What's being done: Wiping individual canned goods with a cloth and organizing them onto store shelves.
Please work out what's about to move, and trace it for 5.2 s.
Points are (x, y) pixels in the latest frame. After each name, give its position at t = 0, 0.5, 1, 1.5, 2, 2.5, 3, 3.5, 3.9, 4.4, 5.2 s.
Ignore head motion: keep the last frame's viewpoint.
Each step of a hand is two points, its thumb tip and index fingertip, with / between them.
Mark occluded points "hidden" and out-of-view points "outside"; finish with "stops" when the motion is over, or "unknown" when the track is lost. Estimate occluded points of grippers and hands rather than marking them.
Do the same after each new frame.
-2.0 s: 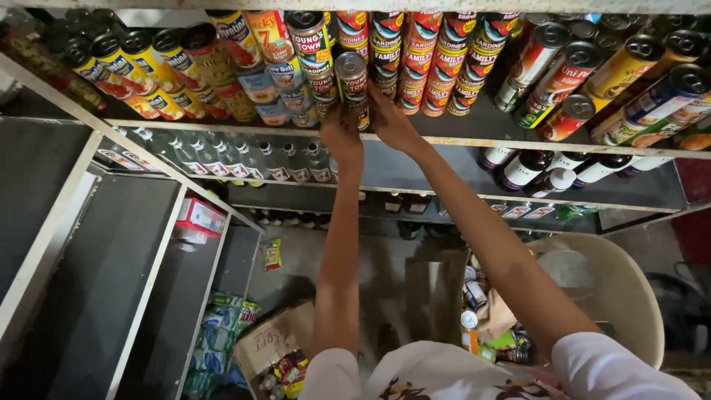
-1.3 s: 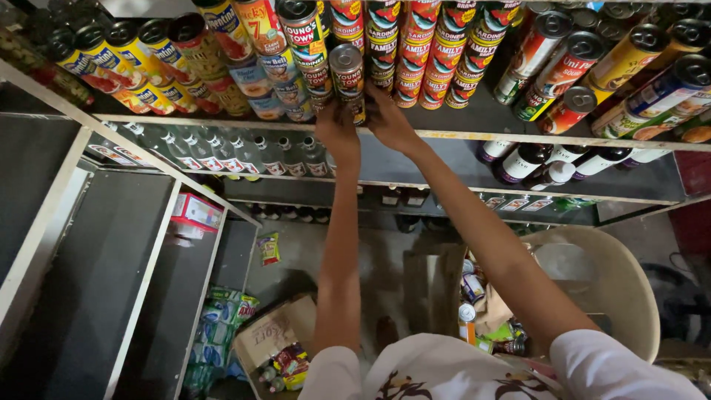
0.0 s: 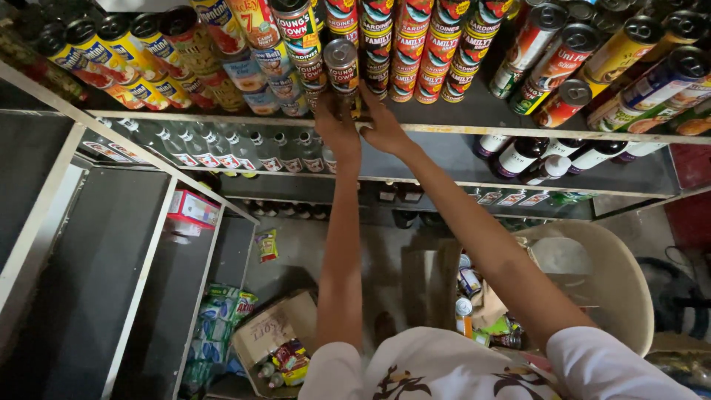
beige wiping cloth: (490, 307) (490, 307) (490, 307) (490, 307) (490, 307) (490, 307) (490, 307) (490, 307) (490, 307) (478, 289) (482, 253)
green Young's Town sardine can: (527, 100) (527, 100) (527, 100) (527, 100) (527, 100) (527, 100) (534, 91) (530, 101) (517, 146) (469, 278) (486, 278)
pair of stacked red Uni-Pak cans: (561, 59) (561, 59) (561, 59) (575, 67) (615, 64) (617, 71) (626, 75) (636, 84) (636, 84) hidden hidden
short stack of Young's Town cans: (344, 76) (340, 77) (337, 99) stops
left hand: (343, 100)/(334, 91) (361, 110)/(341, 103) (448, 110)/(445, 106) (552, 92)/(562, 64) (579, 101)/(609, 64) (572, 107)/(607, 74) (560, 109)/(576, 87) (554, 112)/(553, 85) (567, 153)/(536, 120) (508, 279)/(490, 264) (535, 281)/(529, 258)
right hand: (363, 130)/(361, 79) (374, 141)/(366, 103) (463, 125)/(461, 102) (571, 87)/(619, 61) (616, 78)/(667, 52) (621, 87)/(663, 66) (621, 97)/(673, 76) (579, 120)/(586, 101) (584, 167)/(587, 159) (493, 301)/(514, 277) (532, 286)/(539, 262)

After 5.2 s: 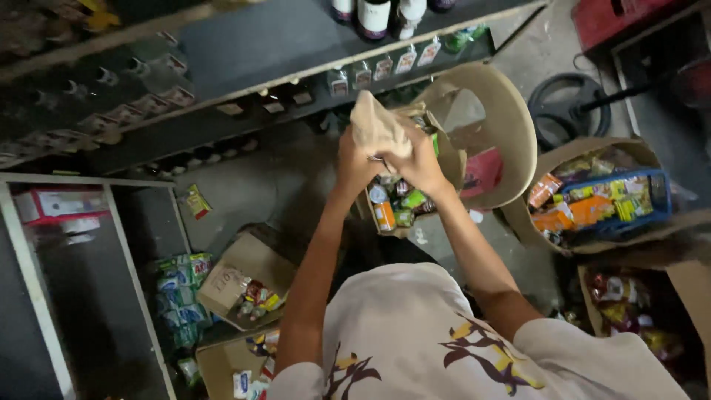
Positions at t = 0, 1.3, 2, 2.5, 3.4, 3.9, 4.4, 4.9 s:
beige wiping cloth: (378, 129) (368, 113) (363, 156) (331, 115) (355, 121) (377, 95) (385, 87) (381, 85)
green Young's Town sardine can: (372, 156) (336, 141) (324, 136) (337, 151) (332, 163) (339, 157) (350, 159) (349, 159)
left hand: (392, 147)/(379, 125) (310, 100)/(341, 83) (302, 84)/(330, 84) (309, 95)/(338, 73) (311, 102)/(333, 116) (344, 107)/(345, 103) (362, 118)/(354, 107) (352, 114)/(358, 111)
right hand: (381, 154)/(383, 127) (364, 140)/(373, 98) (385, 166)/(367, 146) (342, 102)/(339, 54) (353, 125)/(362, 90) (379, 106)/(379, 92) (390, 95)/(391, 70) (384, 95)/(382, 72)

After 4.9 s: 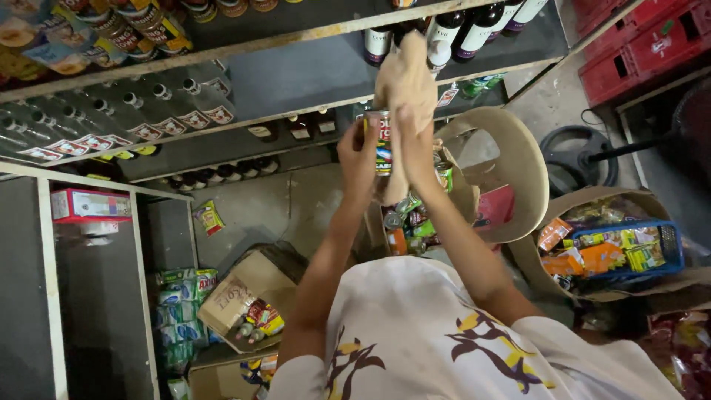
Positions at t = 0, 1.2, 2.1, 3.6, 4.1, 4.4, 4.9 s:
beige wiping cloth: (407, 91) (401, 103) (407, 199) stops
green Young's Town sardine can: (379, 142) (384, 153) (387, 143) outside outside outside outside
short stack of Young's Town cans: (158, 24) (158, 24) (158, 24) (158, 24) (158, 24) (158, 24) outside
left hand: (375, 123)/(380, 123) (376, 127)/(391, 132) (378, 131)/(384, 120) outside outside outside outside
right hand: (406, 105)/(406, 88) (404, 123)/(402, 110) (414, 132)/(411, 130) outside outside outside outside

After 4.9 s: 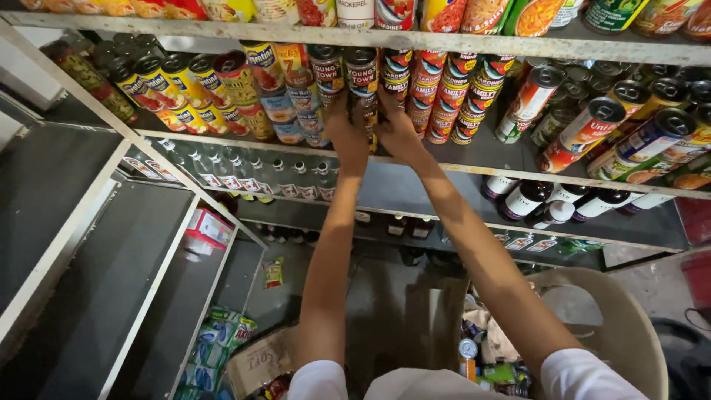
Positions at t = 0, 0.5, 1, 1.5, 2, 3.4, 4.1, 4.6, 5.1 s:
beige wiping cloth: (494, 338) (494, 338) (494, 338) (494, 338) (494, 338) (478, 311) (503, 353) (505, 344) (510, 345)
left hand: (359, 100)/(348, 88) (357, 108)/(345, 96) (360, 107)/(348, 98) (374, 140)/(365, 135) (436, 207)/(437, 210) (476, 337)/(469, 344) (487, 350)/(483, 339) (498, 348)/(496, 332) (506, 342)/(509, 338)
right hand: (377, 126)/(379, 82) (370, 136)/(378, 94) (372, 139)/(380, 98) (402, 170)/(401, 140) (469, 241)/(462, 223) (484, 336)/(485, 327) (503, 350)/(520, 338) (495, 346)/(518, 334) (498, 345)/(526, 343)

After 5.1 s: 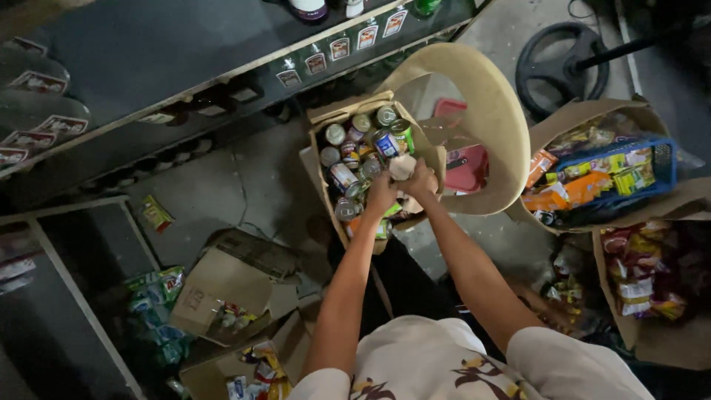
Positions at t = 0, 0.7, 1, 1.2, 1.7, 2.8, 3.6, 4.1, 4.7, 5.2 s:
beige wiping cloth: (403, 172) (433, 125) (451, 126) (462, 117) (363, 165) (381, 118) (405, 122) (383, 122) (375, 112) (370, 117)
red sardine can: (389, 181) (399, 149) (411, 161) (393, 144) hidden (362, 147) (357, 163) (355, 154) (350, 150) (345, 149)
left hand: (395, 178)/(398, 171) (427, 160)/(406, 139) (433, 176)/(413, 136) (423, 156)/(393, 121) (359, 107)/(372, 92) (329, 123)/(357, 110) (333, 138)/(356, 126) (335, 137)/(363, 130) (321, 132)/(353, 122) (321, 128)/(353, 123)
right hand: (391, 181)/(417, 162) (421, 150)/(420, 115) (419, 133)/(431, 99) (442, 130)/(448, 92) (372, 165)/(383, 119) (360, 146)/(370, 111) (371, 141)/(398, 93) (378, 112)/(383, 86) (381, 108)/(371, 94) (372, 110)/(368, 92)

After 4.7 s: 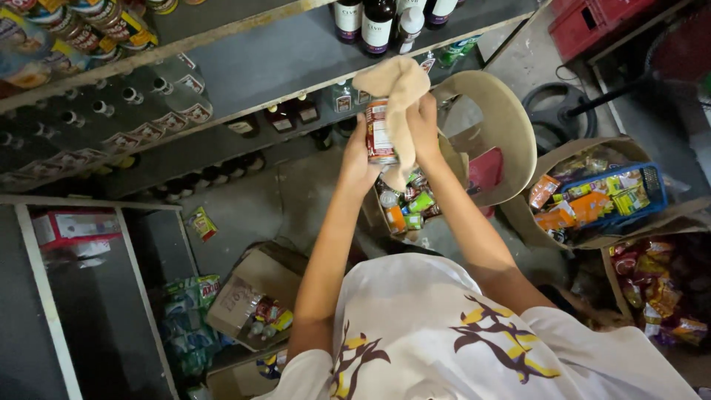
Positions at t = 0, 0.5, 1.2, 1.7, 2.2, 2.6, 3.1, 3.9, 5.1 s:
beige wiping cloth: (400, 98) (397, 101) (397, 96) (402, 97) (408, 97) (380, 119) (387, 117) (422, 188) (422, 188)
red sardine can: (380, 132) (376, 132) (377, 139) (390, 138) (402, 143) (400, 148) (409, 152) (403, 126) outside
left hand: (360, 117)/(382, 114) (361, 114)/(382, 114) (366, 112)/(389, 110) (378, 116)/(398, 109) (395, 118)/(410, 115) (391, 123)/(403, 114) (393, 128)/(404, 118) (377, 124)/(398, 122) (185, 9)/outside
right hand: (403, 101)/(396, 95) (396, 103)/(393, 94) (393, 118)/(399, 92) (404, 125)/(410, 96) (417, 127)/(427, 98) (419, 130)/(417, 114) (434, 129)/(429, 114) (407, 146)/(419, 110) outside

